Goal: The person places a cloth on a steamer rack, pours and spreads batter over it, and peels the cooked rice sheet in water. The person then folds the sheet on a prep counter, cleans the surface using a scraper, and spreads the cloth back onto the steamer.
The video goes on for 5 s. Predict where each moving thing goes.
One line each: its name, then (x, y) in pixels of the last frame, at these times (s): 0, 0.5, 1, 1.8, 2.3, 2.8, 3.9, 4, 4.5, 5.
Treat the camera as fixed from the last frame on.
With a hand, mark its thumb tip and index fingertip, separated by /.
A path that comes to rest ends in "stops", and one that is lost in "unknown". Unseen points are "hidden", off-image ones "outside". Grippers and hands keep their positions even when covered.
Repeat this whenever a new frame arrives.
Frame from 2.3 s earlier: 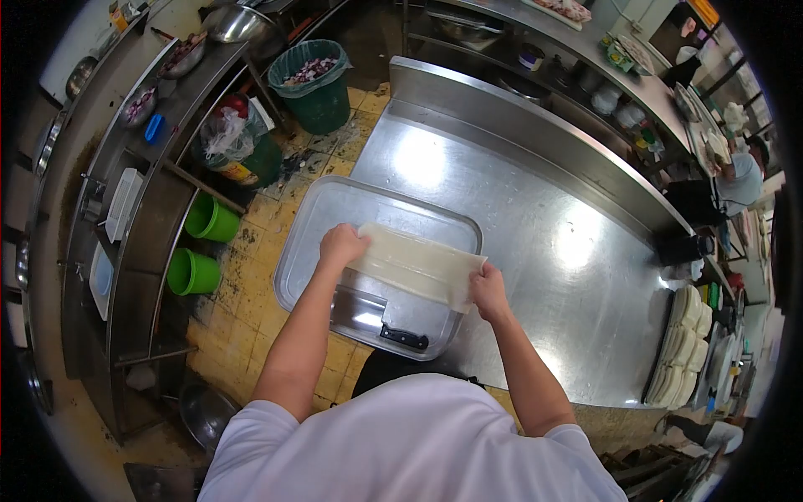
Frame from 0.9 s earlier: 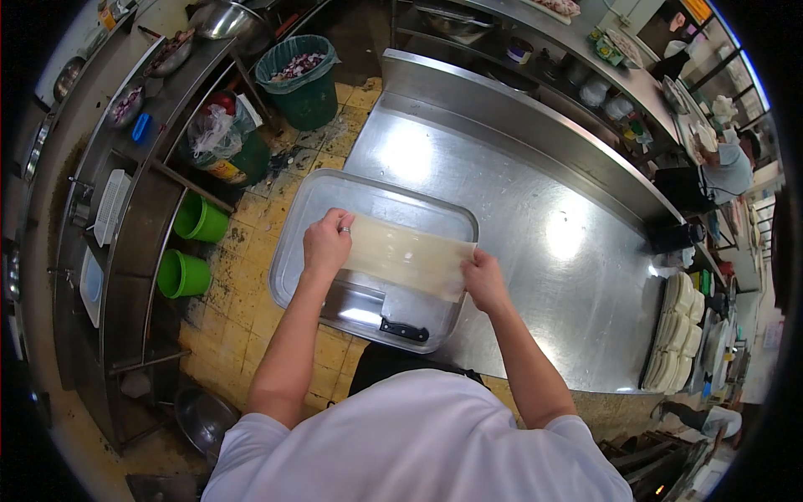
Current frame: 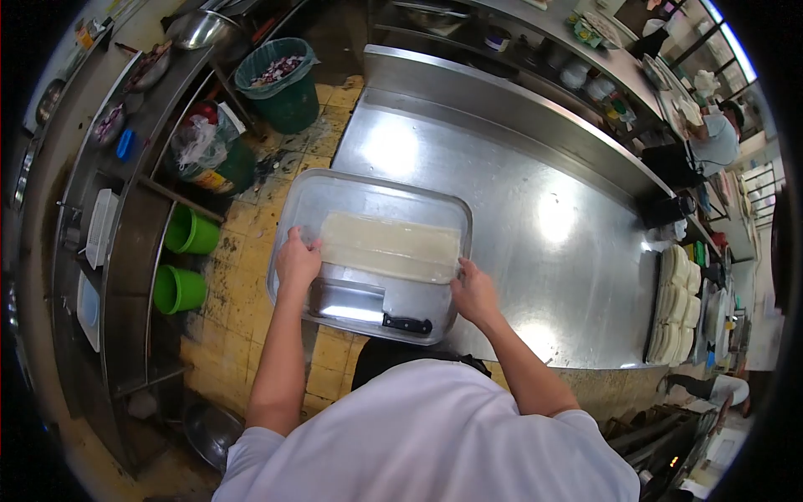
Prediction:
left hand: (318, 243)/(297, 229) (432, 293)/(431, 267) (449, 307)/(440, 280) (560, 376)/(559, 362) (574, 386)/(576, 373) (531, 451)/(539, 442) outside outside outside outside
right hand: (456, 281)/(463, 261) (464, 284)/(470, 271) (490, 322)/(494, 310) (565, 375)/(565, 367) (579, 387)/(579, 379) (530, 454)/(533, 449) outside outside outside/(275, 500) outside

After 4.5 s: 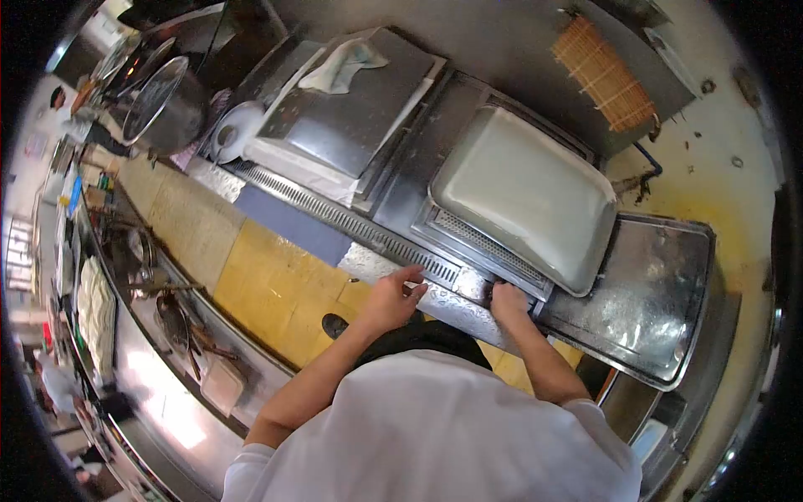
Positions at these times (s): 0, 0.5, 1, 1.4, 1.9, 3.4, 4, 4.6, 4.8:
metal scraper with dark handle: (483, 290) (434, 259) (217, 343) (183, 405) (177, 405) (145, 400) (148, 427) (134, 395) (138, 388)
left hand: (423, 286)/(420, 268) (373, 301)/(366, 284) (252, 364)/(248, 357) (219, 411)/(216, 407) (211, 423)/(210, 419) (172, 410)/(174, 411) (168, 427)/(170, 428) (167, 425)/(169, 426) (163, 418)/(164, 419)
right hand: (499, 298)/(498, 295) (447, 282)/(457, 278) (252, 340)/(244, 325) (202, 397)/(196, 391) (194, 397)/(189, 391) (154, 389)/(154, 387) (152, 416)/(152, 416) (142, 378)/(140, 380) (146, 370)/(145, 371)

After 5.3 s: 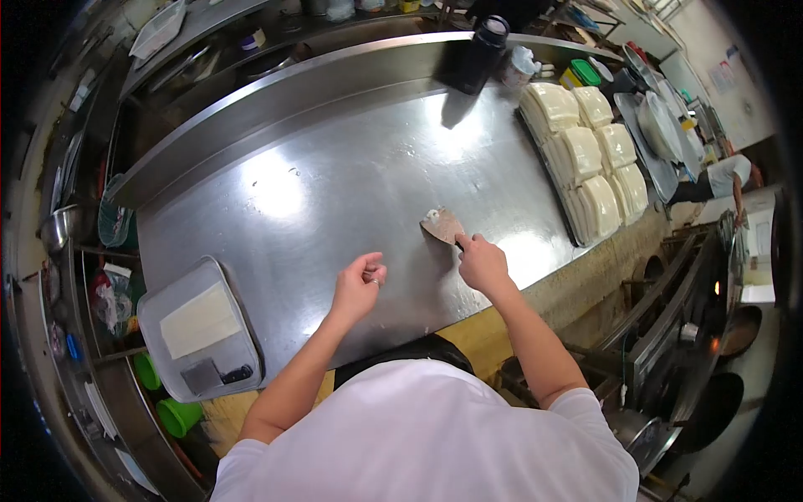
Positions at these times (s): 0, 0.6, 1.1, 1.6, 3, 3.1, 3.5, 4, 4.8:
metal scraper with dark handle: (447, 230) (379, 162) (278, 174) (250, 268) (190, 479) (209, 494) outside outside outside
left hand: (381, 270)/(379, 257) (334, 275)/(331, 260) (285, 306)/(281, 297) (265, 358)/(260, 354) outside outside outside outside outside
right hand: (468, 256)/(462, 243) (409, 167)/(394, 162) (293, 154)/(282, 163) (247, 240)/(248, 253) (202, 478)/(195, 472) (221, 491)/(213, 486) outside outside outside

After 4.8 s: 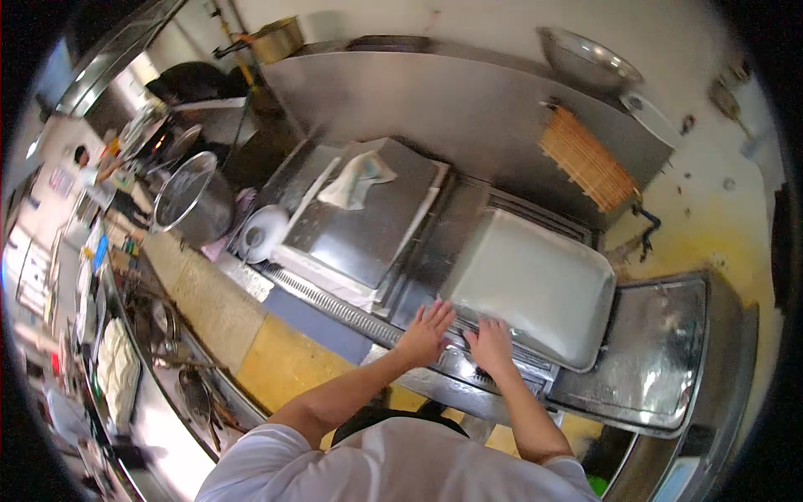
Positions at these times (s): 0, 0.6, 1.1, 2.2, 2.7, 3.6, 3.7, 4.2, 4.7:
long ladle with wooden handle: hidden hidden (106, 230) (137, 193) (136, 215) (147, 208) (146, 211) (161, 201) (158, 197)
left hand: (448, 340)/(451, 312) (266, 363)/(261, 346) (182, 356)/(174, 345) (148, 248)/(148, 241) (156, 229)/(157, 223) stops
right hand: (470, 333)/(480, 322) (270, 369)/(269, 350) (172, 351)/(169, 339) (147, 165)/(148, 162) (148, 219)/(152, 217) (153, 212)/(158, 213) (153, 216)/(157, 217) (168, 211)/(171, 212) (159, 198)/(162, 199)

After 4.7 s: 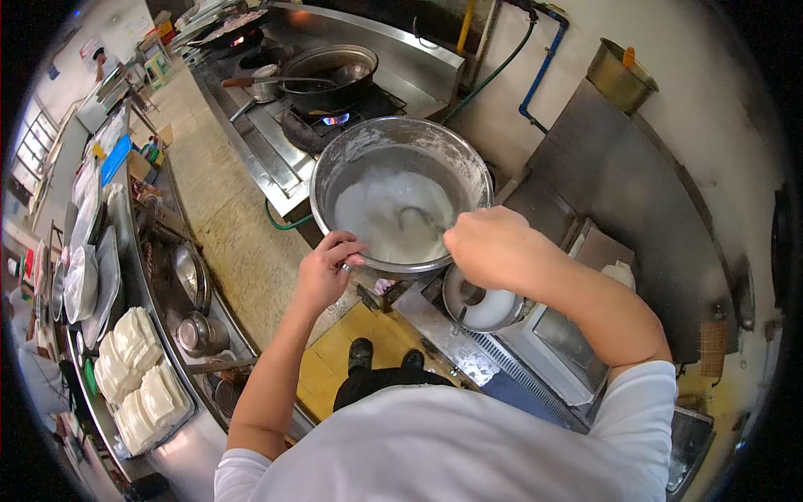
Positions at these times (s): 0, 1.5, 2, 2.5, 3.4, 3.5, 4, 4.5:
long ladle with wooden handle: (433, 225) (423, 240) (439, 246) stops
steel steamer lid: (590, 307) (590, 307) (590, 307) (590, 307) (628, 295) (642, 294) (499, 360) (206, 466)
small white towel with blue patch: (619, 275) (619, 275) (619, 275) (619, 275) (647, 295) (662, 301) (512, 447) outside
left hand: (353, 260)/(362, 248) (359, 260)/(360, 249) (448, 324)/(451, 310) (567, 366)/(572, 351) (534, 380)/(536, 364) (539, 388)/(541, 371) outside/(443, 497) outside
right hand: (475, 255)/(473, 255) (454, 269)/(458, 266) (505, 309)/(513, 277) (613, 329)/(619, 325) (652, 302)/(654, 306) (664, 312)/(666, 317) (521, 480)/(552, 477) outside

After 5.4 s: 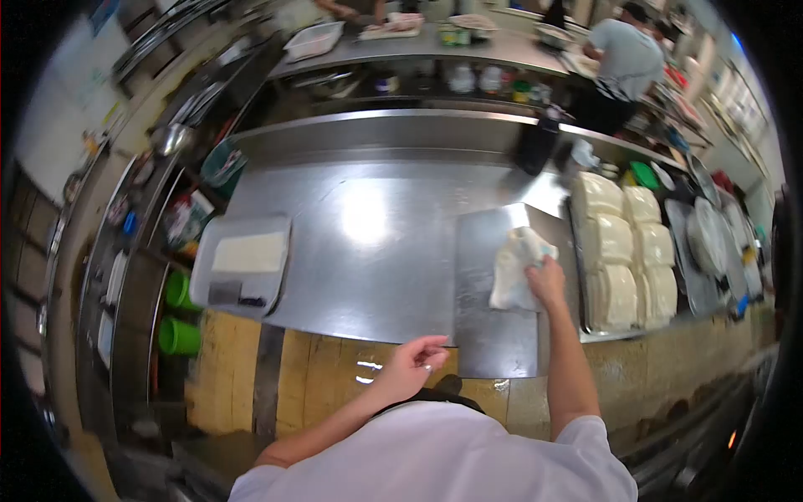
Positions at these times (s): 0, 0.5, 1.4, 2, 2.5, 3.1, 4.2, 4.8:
left hand: (440, 356)/(444, 340) (467, 344)/(475, 330) (440, 470)/(452, 471) outside outside outside outside outside
right hand: (528, 269)/(540, 262) (553, 281)/(564, 274) (426, 477)/(441, 480) outside outside outside unknown

